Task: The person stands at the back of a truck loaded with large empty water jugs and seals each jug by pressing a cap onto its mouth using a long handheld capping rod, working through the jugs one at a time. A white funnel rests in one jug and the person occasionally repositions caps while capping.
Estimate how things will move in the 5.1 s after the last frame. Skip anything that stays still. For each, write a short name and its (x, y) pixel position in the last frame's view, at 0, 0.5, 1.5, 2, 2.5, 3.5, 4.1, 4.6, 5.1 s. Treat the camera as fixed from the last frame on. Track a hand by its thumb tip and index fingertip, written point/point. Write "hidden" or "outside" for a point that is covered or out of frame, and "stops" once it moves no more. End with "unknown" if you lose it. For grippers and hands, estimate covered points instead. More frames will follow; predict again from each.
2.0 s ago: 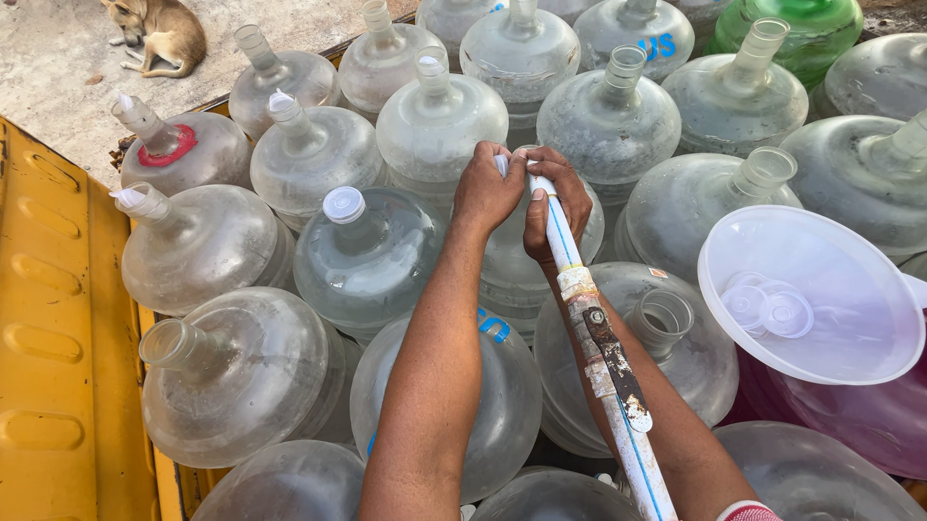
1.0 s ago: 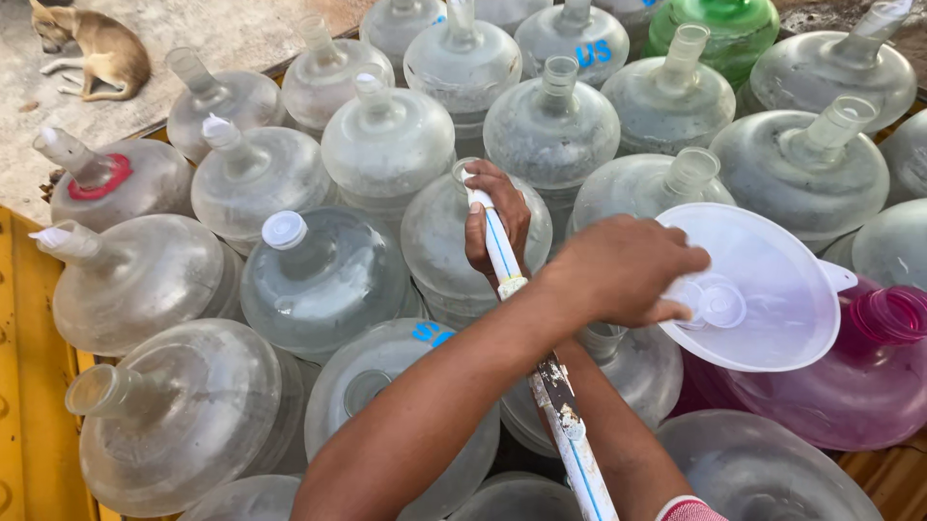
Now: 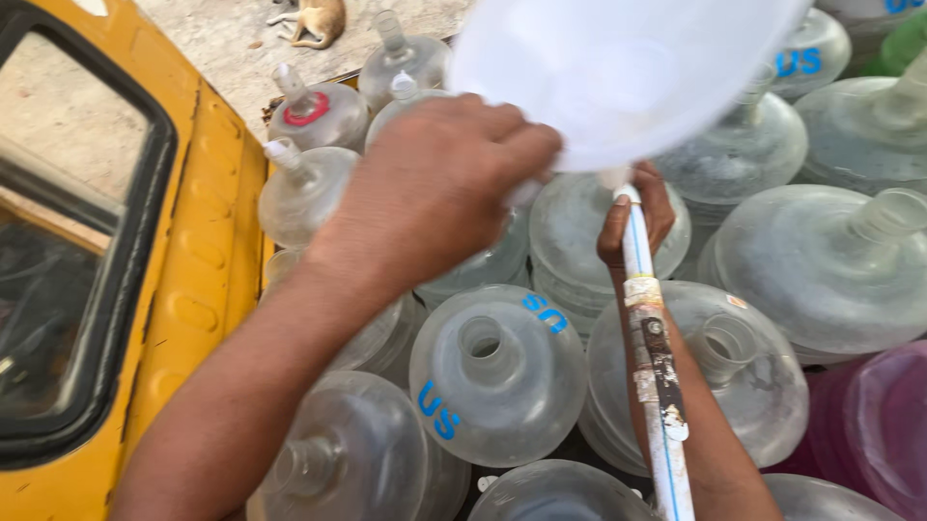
white plastic funnel: (623, 65) (313, 169) (351, 198) stops
left hand: (499, 191)/(530, 167) (312, 229)/(320, 224) (629, 143)/(616, 152) (634, 141)/(618, 152) (632, 144)/(618, 153) (625, 152)/(620, 153) (604, 129)/(597, 133) (613, 142)/(603, 143) (601, 138)/(599, 139)

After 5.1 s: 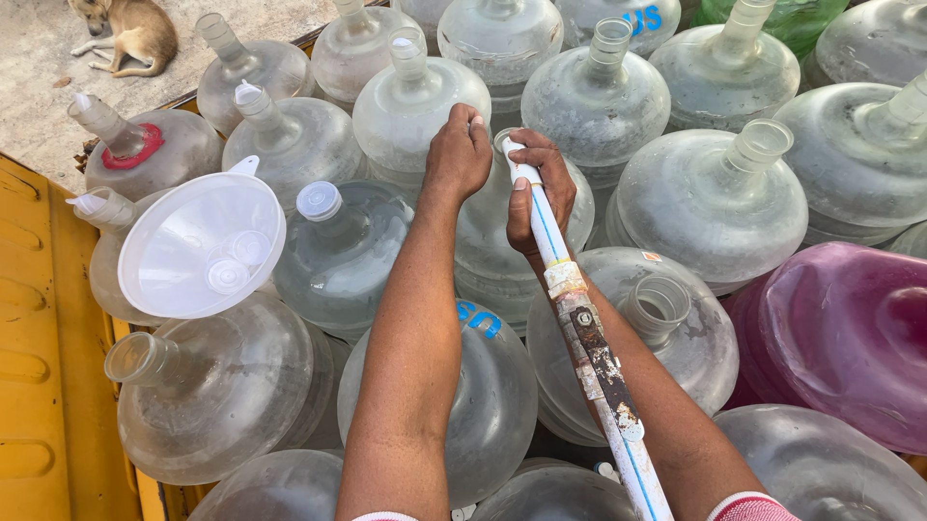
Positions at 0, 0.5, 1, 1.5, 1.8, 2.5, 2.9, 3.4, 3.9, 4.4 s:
left hand: (478, 121)/(475, 122) (488, 119)/(481, 132) (497, 126)/(483, 136) (495, 130)/(484, 137) (496, 130)/(483, 138) (497, 132)/(483, 140) (500, 131)/(484, 135) (502, 131)/(484, 134) (499, 133)/(483, 136) (508, 131)/(510, 132)

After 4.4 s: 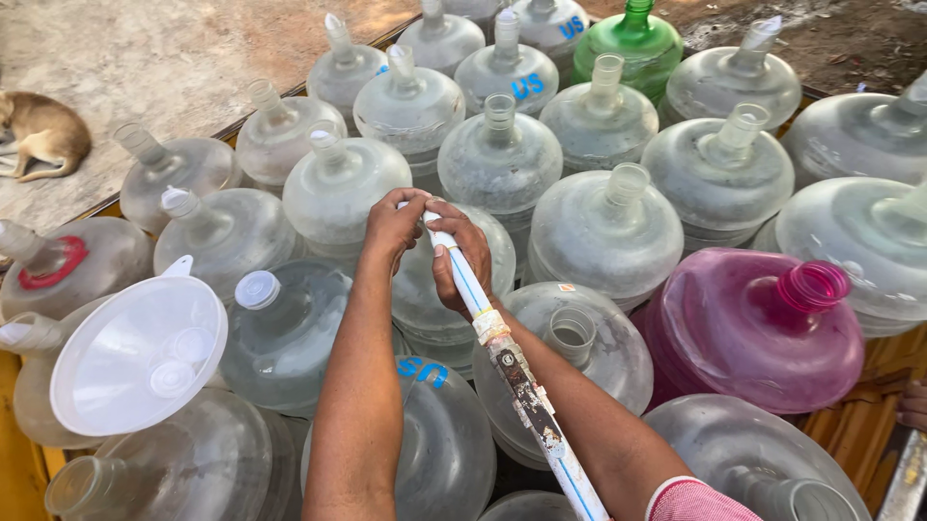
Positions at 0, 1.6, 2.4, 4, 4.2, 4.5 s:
white pipe with valve and orange hose: (510, 362) (522, 358) (514, 359) (530, 355) stops
scuffed clear water jug: (500, 166) hidden (925, 14) (798, 106) stops
clear water jug: (604, 239) (604, 239) (604, 239) (499, 100) (496, 135) (501, 169)
left hand: (424, 198)/(427, 197) (423, 209)/(422, 211) (418, 212)/(425, 216) (428, 205)/(425, 210) stops

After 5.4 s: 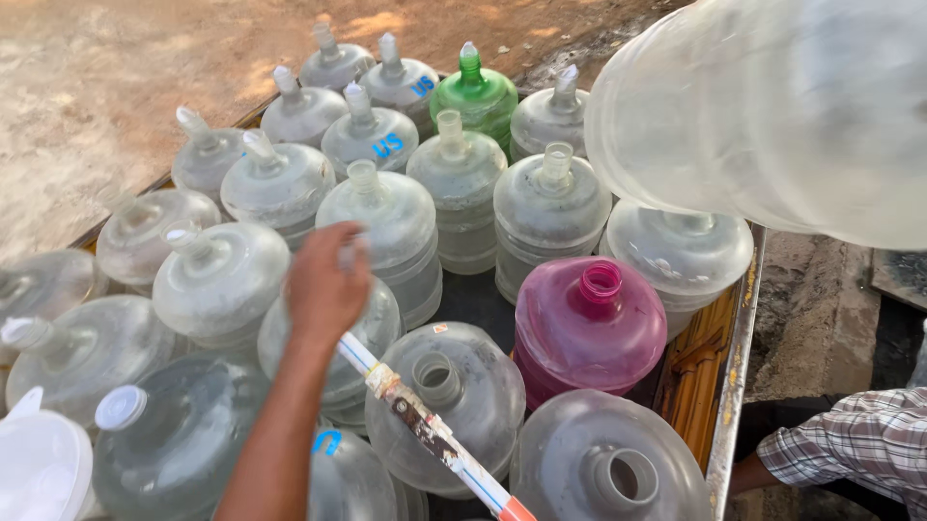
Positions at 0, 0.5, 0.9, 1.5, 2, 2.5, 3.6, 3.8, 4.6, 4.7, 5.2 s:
white pipe with valve and orange hose: (423, 424) (423, 424) (423, 424) (423, 424) (423, 424) (401, 418) (355, 422) (357, 417) (363, 416) (362, 413) (370, 412)
pink water jug: (587, 330) (592, 318) (538, 300) (465, 275) stops
scuffed clear water jug: (775, 116) (699, 195) (651, 244) (596, 301) (597, 319) stops
small white jug cap: (348, 258) (594, 279) (519, 259) (413, 232) (229, 335) hidden hidden hidden hidden hidden hidden
left hand: (361, 250)/(358, 232) (626, 272)/(587, 238) unknown

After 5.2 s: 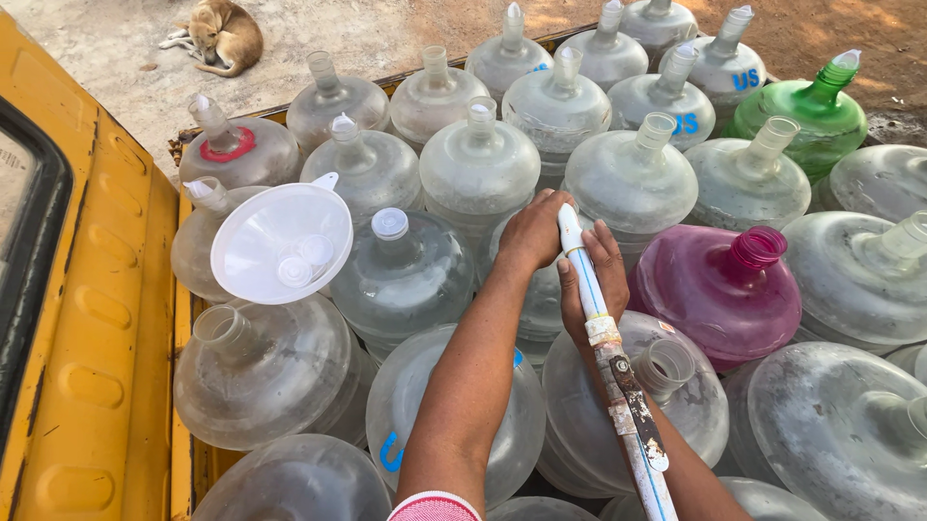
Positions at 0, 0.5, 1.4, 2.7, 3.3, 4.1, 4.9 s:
white pipe with valve and orange hose: (616, 365) (611, 362) (615, 368) (874, 431) (834, 434) (806, 420) (820, 422)
small white jug cap: hidden (516, 192) (517, 189) hidden hidden (578, 211) (578, 211)
left hand: (565, 223)/(569, 204) (530, 185)/(516, 186) (539, 183)/(516, 186) (579, 202)/(556, 189) (565, 215)/(551, 193) (749, 252)/(757, 234) (738, 263)/(753, 242)
right hand: (563, 259)/(588, 231) (573, 253)/(583, 236) (577, 254)/(585, 229) (833, 265)/(854, 240) (785, 290)/(805, 264) (760, 289)/(785, 267) (766, 290)/(781, 265)

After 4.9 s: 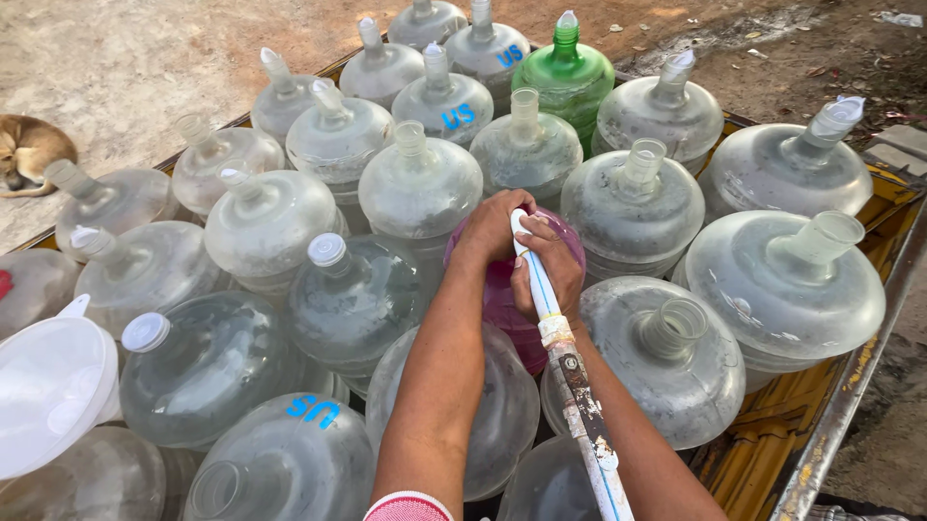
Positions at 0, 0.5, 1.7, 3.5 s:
right hand: (523, 260)/(520, 235) (519, 262)/(518, 237) (516, 259)/(514, 230) (870, 454)/(902, 448)

